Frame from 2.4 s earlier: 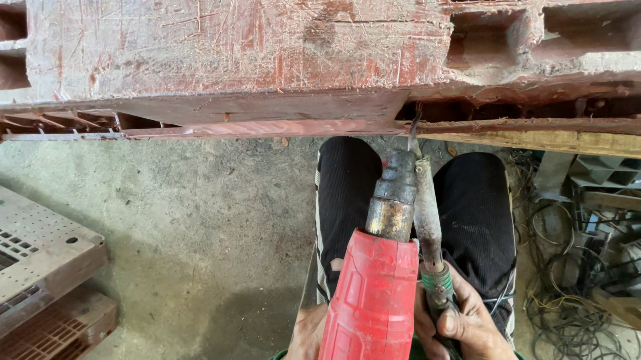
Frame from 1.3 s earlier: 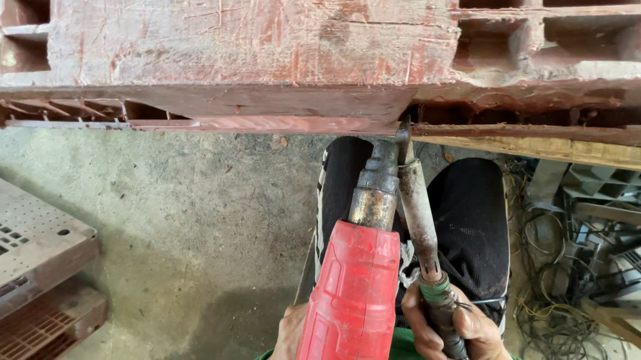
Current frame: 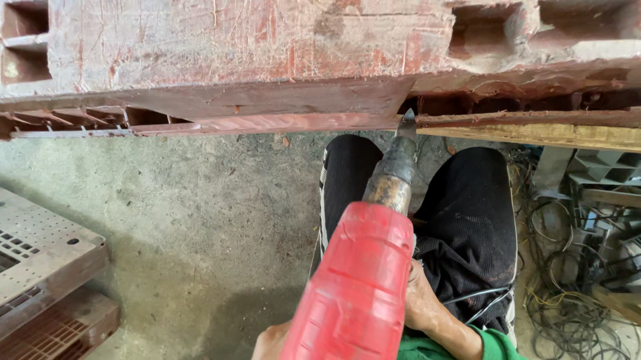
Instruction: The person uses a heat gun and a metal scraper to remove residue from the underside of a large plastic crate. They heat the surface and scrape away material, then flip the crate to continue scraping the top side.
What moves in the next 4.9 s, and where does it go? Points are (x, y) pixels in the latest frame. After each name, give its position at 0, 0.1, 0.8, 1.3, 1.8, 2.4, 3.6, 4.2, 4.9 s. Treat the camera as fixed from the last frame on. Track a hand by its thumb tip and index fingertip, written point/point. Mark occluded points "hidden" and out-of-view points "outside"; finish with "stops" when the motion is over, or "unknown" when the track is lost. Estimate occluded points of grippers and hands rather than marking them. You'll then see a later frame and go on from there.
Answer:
red heat gun: (366, 262) (350, 260) (341, 260) (348, 261) (328, 263) (352, 272) (373, 268) (387, 272) (383, 267)
soldering iron scraper with green and black handle: (412, 240) (409, 245) (406, 246) (414, 240) (466, 241) (454, 219) (482, 199) (499, 203) (515, 202)
left hand: (319, 328)/(325, 290) (323, 325)/(332, 286) (343, 320)/(350, 285) (344, 321)/(351, 286) (344, 326)/(350, 296) (332, 336)/(338, 308) (333, 347)/(336, 317) (343, 359)/(353, 300) (356, 352)/(356, 292)
right hand: (371, 281)/(365, 275) (372, 280)/(364, 273) (376, 280)/(365, 270) (393, 283)/(386, 280) (466, 287)/(474, 267) (450, 268)/(478, 239) (492, 245)/(513, 205) (515, 257)/(538, 208) (542, 264)/(571, 210)

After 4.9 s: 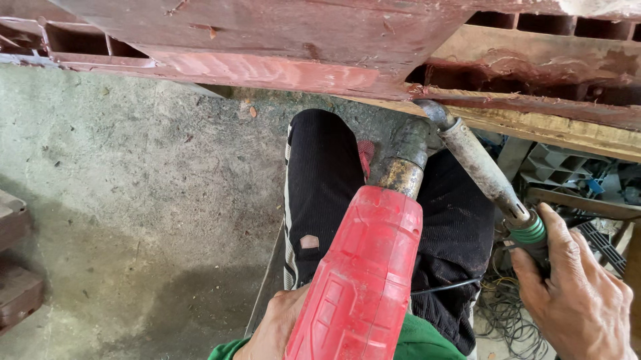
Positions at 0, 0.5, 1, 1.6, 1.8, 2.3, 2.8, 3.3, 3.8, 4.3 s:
soldering iron scraper with green and black handle: (501, 195) (506, 199) (514, 200) (499, 217) (494, 212) (496, 193) (487, 191) (490, 197) (485, 193) (467, 204)
left hand: (337, 335)/(340, 274) (337, 333)/(343, 265) (339, 344)/(343, 260) (335, 327)/(338, 268) (332, 330)/(335, 269) (346, 334)/(347, 271) (340, 331)/(343, 272) (342, 336)/(347, 275) (338, 339)/(342, 272) (326, 321)/(333, 274)
right hand: (520, 256)/(553, 207) (523, 259)/(558, 207) (527, 262)/(562, 210) (500, 272)/(526, 229) (502, 267)/(529, 227) (506, 240)/(533, 199) (492, 234)/(521, 195) (491, 240)/(519, 202) (496, 243)/(522, 196) (468, 239)/(491, 208)

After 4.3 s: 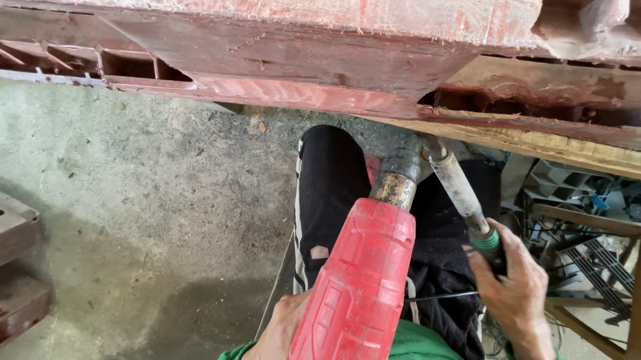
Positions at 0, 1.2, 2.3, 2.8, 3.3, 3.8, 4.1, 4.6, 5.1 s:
red heat gun: (366, 260) (362, 259) (366, 265) (370, 264) (400, 260) (417, 262) (427, 258) (428, 267) (401, 272)
soldering iron scraper with green and black handle: (471, 212) (437, 193) (454, 197) (479, 197) (498, 194) (479, 187) (500, 191) (533, 221) (494, 213)
left hand: (333, 326)/(339, 280) (320, 323)/(320, 285) (321, 338)/(320, 288) (316, 322)/(314, 290) (345, 342)/(347, 278) (353, 347)/(352, 274) (372, 340)/(369, 272) (369, 331)/(372, 285) (354, 324)/(356, 298)
right hand: (473, 247)/(495, 217) (431, 226)/(449, 200) (450, 229)/(469, 201) (474, 230)/(494, 202) (509, 239)/(526, 199) (498, 232)/(516, 189) (521, 240)/(540, 193) (550, 268)/(576, 231) (504, 254)/(526, 219)

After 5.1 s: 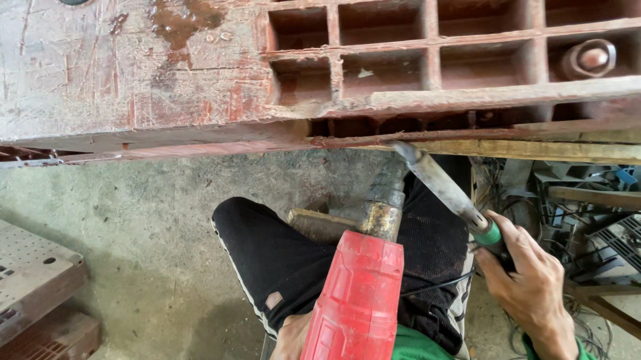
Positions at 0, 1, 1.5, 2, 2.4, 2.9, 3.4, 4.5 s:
red heat gun: (361, 284) (358, 274) (107, 200) outside outside outside stops
soldering iron scraper with green and black handle: (464, 208) (530, 256) outside outside outside outside outside outside
crumpled grey rag: hidden outside outside outside outside outside outside (312, 192)
left hand: (339, 336)/(342, 309) (335, 278)/(327, 232) outside outside outside outside outside outside
right hand: (480, 248)/(495, 211) (506, 303)/(520, 269) outside unknown

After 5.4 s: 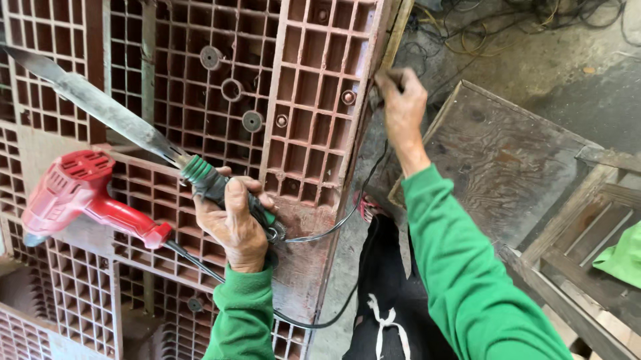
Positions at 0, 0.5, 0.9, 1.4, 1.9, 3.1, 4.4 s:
soldering iron scraper with green and black handle: (165, 150) (176, 120) (183, 115) (179, 110) (177, 109) (181, 114) (183, 110)
crumpled grey rag: (379, 92) (392, 90) (387, 111) (358, 164) (358, 165) (401, 64) (407, 125)
left hand: (233, 180)/(225, 167) (239, 157)/(230, 145) (240, 148)/(230, 137) (231, 141)/(223, 130) (234, 140)/(224, 129) (244, 147)/(233, 136) (240, 135)/(230, 124)
right hand: (381, 82)/(380, 81) (400, 73)/(392, 68) (385, 111)/(382, 104) (364, 154)/(362, 149) (353, 164)/(358, 163) (401, 59)/(398, 57) (417, 124)/(415, 117)

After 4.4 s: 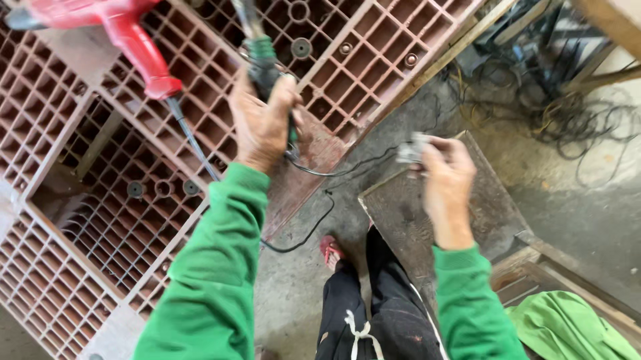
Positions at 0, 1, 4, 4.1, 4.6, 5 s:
soldering iron scraper with green and black handle: (255, 35) (310, 212) (222, 302) (222, 302) (215, 299) (213, 296)
left hand: (294, 81)/(284, 70) (338, 269)/(328, 246) unknown
right hand: (425, 150)/(425, 145) (378, 204)/(365, 216) (248, 317)/(222, 294) (248, 316)/(223, 294) (242, 312)/(217, 291) (242, 306)/(214, 287)

